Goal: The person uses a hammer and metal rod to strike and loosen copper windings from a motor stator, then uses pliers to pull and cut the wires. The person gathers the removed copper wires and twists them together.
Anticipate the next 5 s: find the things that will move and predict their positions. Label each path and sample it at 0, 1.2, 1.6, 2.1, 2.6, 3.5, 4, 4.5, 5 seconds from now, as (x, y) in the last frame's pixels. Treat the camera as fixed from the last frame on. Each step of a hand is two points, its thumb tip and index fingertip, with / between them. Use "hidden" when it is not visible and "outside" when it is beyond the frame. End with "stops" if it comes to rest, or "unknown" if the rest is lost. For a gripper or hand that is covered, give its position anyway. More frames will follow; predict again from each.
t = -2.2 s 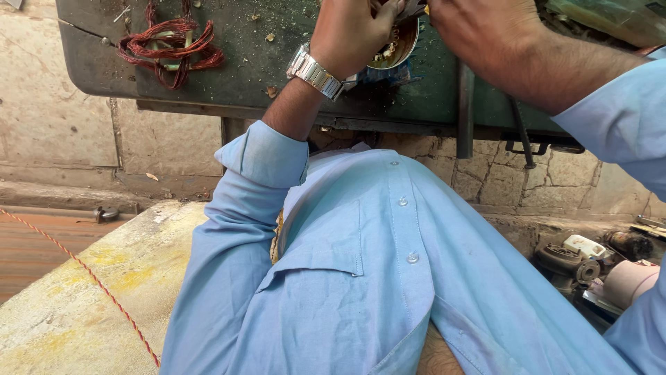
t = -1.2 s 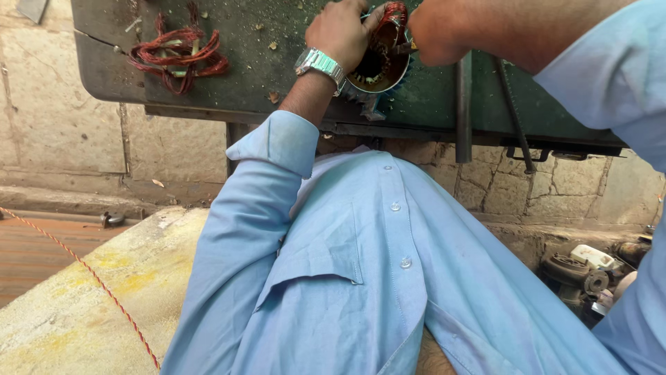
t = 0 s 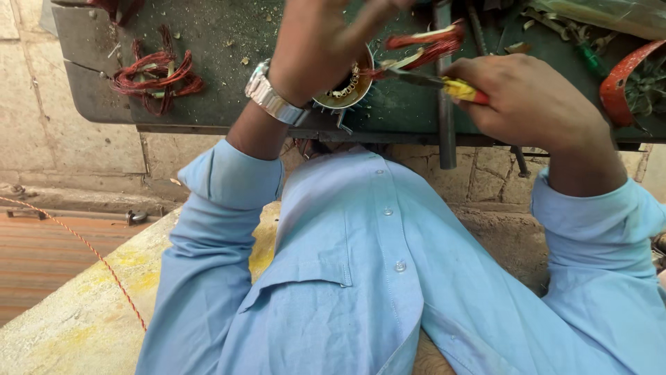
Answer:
pliers with red and yellow handles: (454, 87) (480, 80) stops
thin copper wire bundle: (425, 49) (359, 42) (374, 65) (374, 57) (382, 51) (351, 62) (372, 60) (377, 64) (371, 58)
left hand: (392, 8)/(383, 1) (338, 34)/(339, 28) (366, 49)/(375, 36) (370, 40)/(369, 21) (379, 48)/(392, 53) (334, 38)/(345, 65) (364, 67)/(376, 79) (377, 79)/(376, 72) (368, 68)/(365, 67)
right hand: (457, 98)/(452, 72) (486, 73)/(501, 45) (394, 80)/(383, 65) (410, 77)/(427, 18) (401, 90)/(404, 80) (408, 85)/(441, 71) (414, 75)/(423, 54) (388, 76)/(393, 77) (395, 85)/(396, 82)

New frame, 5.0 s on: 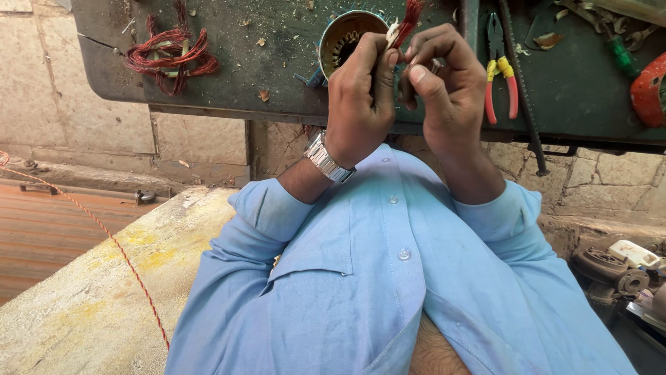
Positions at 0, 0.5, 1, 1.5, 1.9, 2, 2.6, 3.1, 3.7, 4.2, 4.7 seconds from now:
pliers with red and yellow handles: (499, 69) (499, 69) (499, 69) (499, 69) (499, 69) (499, 69) (491, 80) (507, 92) (491, 112) (429, 105) (433, 86)
thin copper wire bundle: (396, 42) (398, 42) (405, 46) (424, 61) (412, 47) (408, 33) (393, 20) (400, 16) (415, 16) (427, 14) (433, 18)
left hand: (393, 52)/(390, 51) (396, 56)/(393, 53) (405, 66)/(404, 62) (421, 77)/(414, 69) (408, 59)/(403, 60) (406, 48)/(403, 47) (391, 48)/(402, 32) (404, 39)/(405, 31) (421, 38)/(419, 29) (439, 37)/(435, 25) (440, 42)/(435, 33)
right hand: (420, 72)/(421, 69) (447, 54)/(440, 32) (466, 71)/(462, 44) (484, 61)/(466, 74) (542, 65)/(523, 74) (554, 67)/(542, 72) (478, 104)/(510, 76) (510, 98)/(522, 86) (456, 150)/(471, 94) (423, 105)/(406, 92) (422, 88)/(417, 93)

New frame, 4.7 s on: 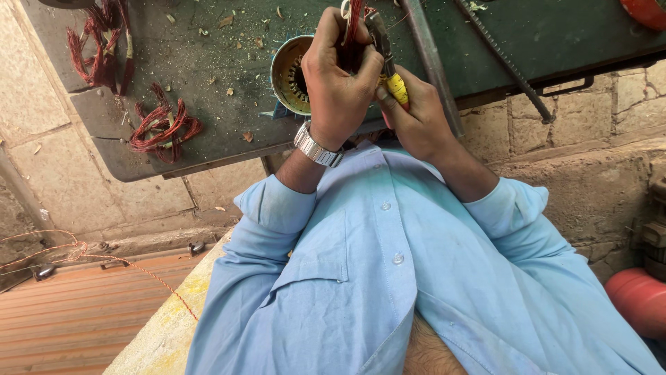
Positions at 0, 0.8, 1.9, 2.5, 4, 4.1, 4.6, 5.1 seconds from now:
pliers with red and yellow handles: (391, 81) (405, 83) (408, 80) (415, 71) (497, 63) (527, 35) (521, 31) (521, 31)
thin copper wire bundle: (352, 29) (367, 26) (368, 39) (313, 32) (307, 60) (315, 62) (328, 64) (309, 62)
left hand: (370, 46)/(359, 42) (374, 46)/(359, 46) (360, 50)/(352, 48) (334, 39)/(319, 57) (300, 83)/(310, 52) (304, 85)/(315, 53) (323, 75)/(331, 48) (304, 73)/(306, 49)
right hand: (377, 90)/(377, 95) (383, 91)/(393, 79) (386, 94)/(397, 81) (398, 91)/(407, 82) (492, 83)/(492, 72) (517, 56)/(538, 28) (472, 42)/(477, 15) (392, 88)/(383, 74)

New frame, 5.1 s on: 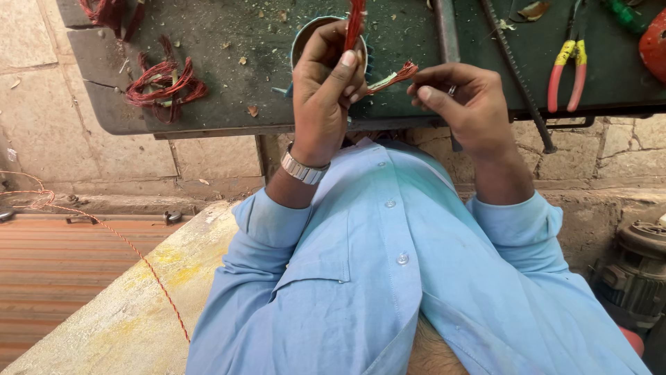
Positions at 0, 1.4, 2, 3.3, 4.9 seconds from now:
thin copper wire bundle: (354, 44) (395, 61) (404, 73) (448, 25) (256, 61)
left hand: (347, 54)/(353, 30) (372, 78)/(379, 55) (383, 78)/(382, 49) (407, 82)/(397, 48) (327, 77)/(333, 70)
right hand: (423, 91)/(417, 75) (429, 65)/(430, 66) (425, 89)/(436, 82) (432, 71)/(426, 77) (381, 68)/(380, 44)

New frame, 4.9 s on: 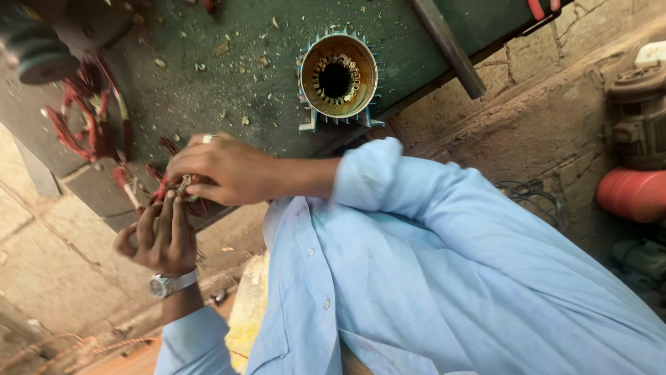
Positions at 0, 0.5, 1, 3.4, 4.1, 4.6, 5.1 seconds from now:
thin copper wire bundle: (151, 195) (82, 277) stops
frayed copper wire bundle: hidden hidden hidden hidden hidden (66, 166) (103, 199)
looped copper wire bundle: hidden hidden hidden hidden hidden (69, 154) (100, 182)
left hand: (178, 207)/(179, 198) (151, 228)/(149, 223) (152, 214)/(140, 207) unknown

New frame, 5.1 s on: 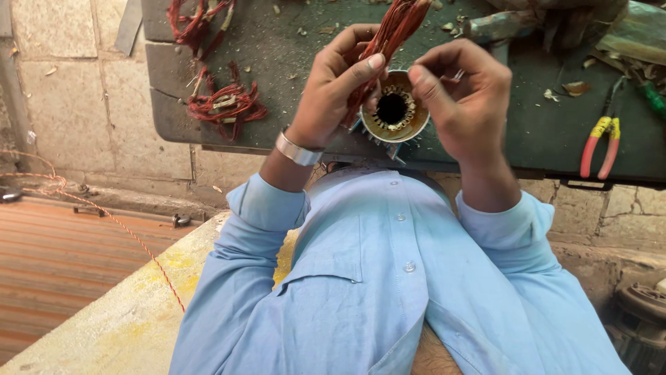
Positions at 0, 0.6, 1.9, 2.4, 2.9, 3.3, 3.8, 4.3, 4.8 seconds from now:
frayed copper wire bundle: (379, 54) (374, 57) (336, 70) (280, 80) (297, 94) (335, 73) (406, 86) (406, 98) (388, 104)
looped copper wire bundle: (395, 42) (409, 58) (406, 65) (412, 30) (404, 12) hidden hidden hidden hidden
left hand: (378, 59)/(388, 32) (377, 80)/(373, 44) (333, 57)/(344, 47) (295, 76)/(293, 60) (290, 100)/(282, 91) (328, 109)/(315, 94) (387, 114)/(385, 105) (369, 102)/(364, 92) (381, 114)/(385, 92)
right hand: (416, 67)/(420, 62) (407, 67)/(405, 61) (425, 53)/(429, 52) (419, 13)/(424, 14) (387, 14)/(389, 13) (360, 101)/(355, 82) (396, 111)/(392, 105) (413, 95)/(407, 92) (386, 109)/(381, 78)

